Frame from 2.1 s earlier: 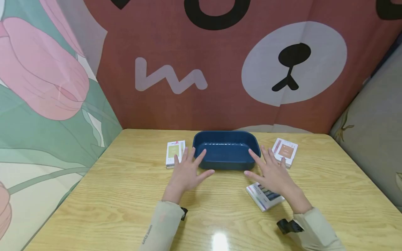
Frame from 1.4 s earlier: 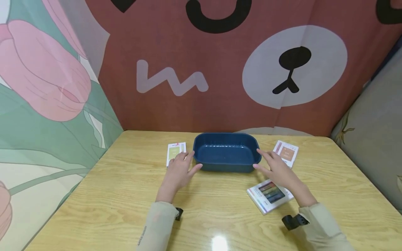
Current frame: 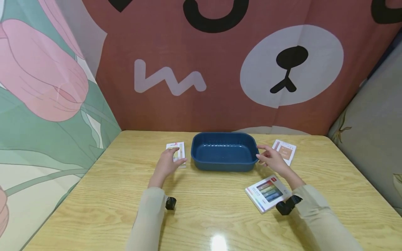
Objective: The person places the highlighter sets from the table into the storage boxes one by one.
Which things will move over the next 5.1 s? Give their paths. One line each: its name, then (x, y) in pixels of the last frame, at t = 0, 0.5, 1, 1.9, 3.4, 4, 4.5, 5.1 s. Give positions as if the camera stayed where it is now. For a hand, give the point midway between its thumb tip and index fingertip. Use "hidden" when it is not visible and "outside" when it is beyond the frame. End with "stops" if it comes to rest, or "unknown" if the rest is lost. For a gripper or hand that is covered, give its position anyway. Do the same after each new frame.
white highlighter box with yellow label: (177, 153) (177, 153) (177, 153) (177, 153) (178, 153) (173, 149) (174, 138) (195, 142)
left hand: (184, 154) (184, 152) (182, 153) (181, 160) (170, 152) (165, 148) (168, 137) (189, 138)

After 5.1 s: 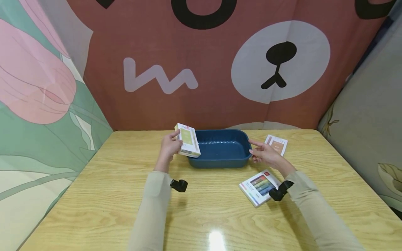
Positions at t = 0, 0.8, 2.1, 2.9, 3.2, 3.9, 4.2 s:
white highlighter box with yellow label: (188, 140) (196, 143) (203, 149) stops
left hand: (182, 136) (193, 139) (195, 142) (190, 143) stops
right hand: (251, 146) (252, 146) (251, 146) (251, 146) (252, 146) (260, 153) (266, 163)

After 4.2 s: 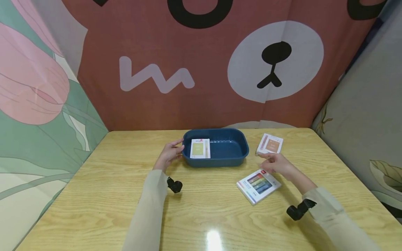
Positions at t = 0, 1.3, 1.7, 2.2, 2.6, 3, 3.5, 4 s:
white highlighter box with rainbow pens: (259, 186) (259, 184) (258, 179) (261, 168) (268, 155) (255, 142) (247, 137) (236, 139)
right hand: (263, 161) (271, 178) (268, 170) (277, 156) (279, 143) (267, 131) (258, 126) (244, 128)

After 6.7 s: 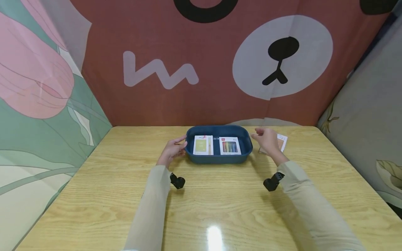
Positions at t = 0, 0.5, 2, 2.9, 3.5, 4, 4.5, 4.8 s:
white highlighter box with orange label: (280, 143) (280, 143) (274, 141) (273, 143) (274, 144) (275, 145) (275, 140) (274, 137)
right hand: (256, 132) (269, 140) (268, 150) (273, 147) unknown

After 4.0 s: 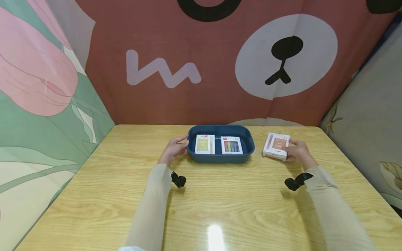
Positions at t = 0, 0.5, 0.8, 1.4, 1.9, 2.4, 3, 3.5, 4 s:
white highlighter box with orange label: (276, 146) (277, 141) (276, 137) (260, 132) (248, 132) (241, 135) (236, 139) (234, 140) hidden
right hand: (289, 144) (288, 138) (287, 135) (272, 128) (259, 128) (250, 131) (243, 136) (242, 140) unknown

